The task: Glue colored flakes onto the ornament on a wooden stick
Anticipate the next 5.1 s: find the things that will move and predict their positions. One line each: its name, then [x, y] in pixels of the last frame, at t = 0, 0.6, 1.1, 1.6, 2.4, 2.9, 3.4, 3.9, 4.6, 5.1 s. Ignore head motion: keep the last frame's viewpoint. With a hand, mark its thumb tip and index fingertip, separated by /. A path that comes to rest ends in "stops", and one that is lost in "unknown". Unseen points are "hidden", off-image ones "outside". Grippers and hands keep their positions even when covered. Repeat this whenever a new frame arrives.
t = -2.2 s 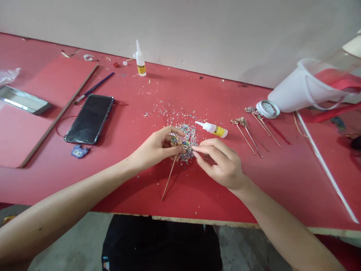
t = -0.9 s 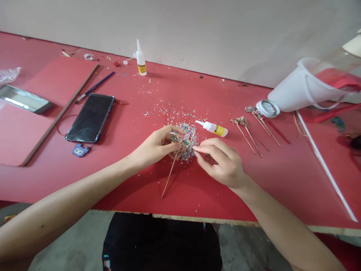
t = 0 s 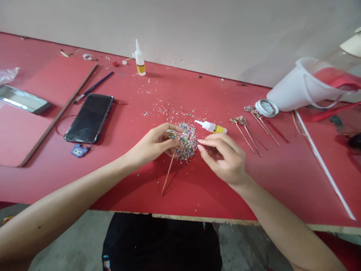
gold ornament on a stick: [174, 154] [168, 148] [167, 147] [167, 147] [166, 145] [165, 143] stops
left hand: [181, 140]/[183, 132] [174, 129]/[176, 127] [173, 127]/[174, 126] [167, 123]/[174, 125] [166, 121]/[172, 124] stops
right hand: [202, 149]/[199, 143] [199, 143]/[195, 141] [193, 140]/[188, 138] [191, 139]/[187, 136] [195, 136]/[192, 134] [193, 134]/[188, 131] [192, 137]/[187, 135] [189, 148]/[184, 147] [193, 150]/[188, 149] [193, 151]/[188, 149]

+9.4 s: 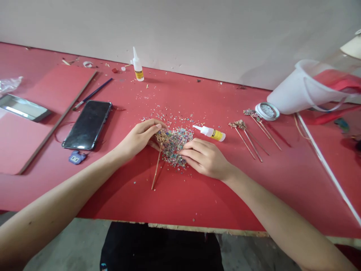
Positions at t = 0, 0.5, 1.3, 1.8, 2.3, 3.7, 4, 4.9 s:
right hand: [186, 156]/[180, 154] [192, 152]/[187, 151] [194, 157]/[189, 156] [194, 156]/[189, 155] [196, 152]/[191, 151] [197, 158]/[192, 157] [199, 155]/[194, 154] [198, 154]/[194, 153]

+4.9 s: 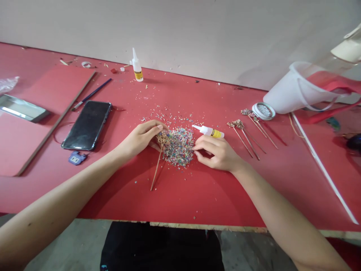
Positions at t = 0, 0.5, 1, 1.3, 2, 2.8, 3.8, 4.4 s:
gold ornament on a stick: [161, 151] [161, 151] [161, 151] [161, 151] [161, 150] [161, 151] [161, 150] [156, 144]
left hand: [164, 127]/[169, 131] [165, 127]/[168, 132] [165, 127]/[168, 131] [165, 127]/[169, 131] [165, 127]/[169, 131] [165, 127]/[169, 131] [164, 126]/[169, 130] [157, 119]/[162, 123]
right hand: [198, 153]/[194, 152] [201, 151]/[197, 150] [202, 151]/[198, 151] [201, 154]/[196, 153] [199, 160]/[194, 159] [196, 158]/[190, 157] [194, 154]/[188, 151] [189, 151]/[183, 147]

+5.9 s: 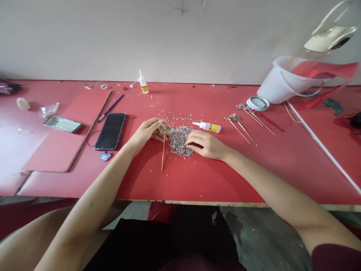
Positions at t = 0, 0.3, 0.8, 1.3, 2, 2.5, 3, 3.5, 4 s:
gold ornament on a stick: [164, 142] [165, 141] [168, 138] [171, 137] [170, 137] [169, 141] stops
left hand: [163, 121]/[168, 124] [164, 122]/[168, 124] [169, 118]/[173, 122] [171, 116]/[174, 121] [171, 117]/[174, 122] [171, 120]/[174, 125] stops
right hand: [189, 147]/[187, 147] [189, 144]/[186, 144] [189, 142]/[186, 142] [189, 141]/[184, 140] [185, 141]/[182, 141] stops

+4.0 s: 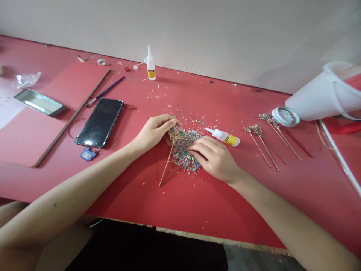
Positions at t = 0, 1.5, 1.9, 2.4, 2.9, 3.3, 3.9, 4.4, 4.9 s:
left hand: [177, 121]/[182, 126] [182, 129]/[184, 134] [182, 129]/[185, 133] [182, 128]/[184, 134] [182, 128]/[185, 134] [182, 128]/[185, 134] [176, 122]/[179, 127] stops
right hand: [193, 152]/[189, 152] [200, 149]/[196, 146] [201, 150]/[197, 146] [201, 150]/[198, 147] [201, 151]/[197, 147] [202, 151]/[198, 148] [198, 150]/[194, 147] [196, 153]/[191, 150] [196, 153]/[192, 150]

